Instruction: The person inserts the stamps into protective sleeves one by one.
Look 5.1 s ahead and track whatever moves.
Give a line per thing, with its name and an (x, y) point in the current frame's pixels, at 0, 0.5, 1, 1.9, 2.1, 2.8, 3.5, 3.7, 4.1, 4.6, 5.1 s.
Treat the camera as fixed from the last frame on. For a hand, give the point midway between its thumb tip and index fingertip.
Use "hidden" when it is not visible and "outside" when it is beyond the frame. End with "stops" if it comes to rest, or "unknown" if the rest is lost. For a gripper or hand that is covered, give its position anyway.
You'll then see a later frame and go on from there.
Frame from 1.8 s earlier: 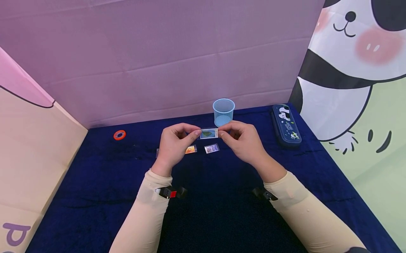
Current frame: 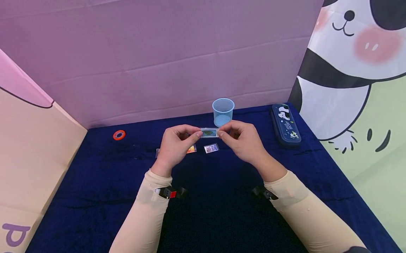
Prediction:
green stamp in clear sleeve: (209, 133) (209, 132) (209, 132) (204, 128) (205, 128) (211, 132) (220, 137) (223, 141) (229, 144) (230, 146) (232, 145)
left hand: (209, 132) (209, 133) (209, 132) (205, 130) (206, 130) (212, 132) (222, 137) (225, 139) (231, 142) stops
right hand: (225, 133) (226, 133) (226, 132) (231, 127) (233, 126) (241, 121) (247, 119) stops

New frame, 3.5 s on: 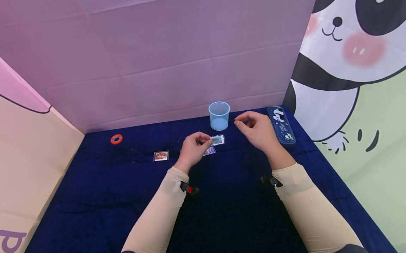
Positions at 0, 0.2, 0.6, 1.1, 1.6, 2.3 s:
green stamp in clear sleeve: (216, 140) (219, 143) (225, 147) (226, 149) stops
left hand: (219, 140) (222, 141) (227, 145) stops

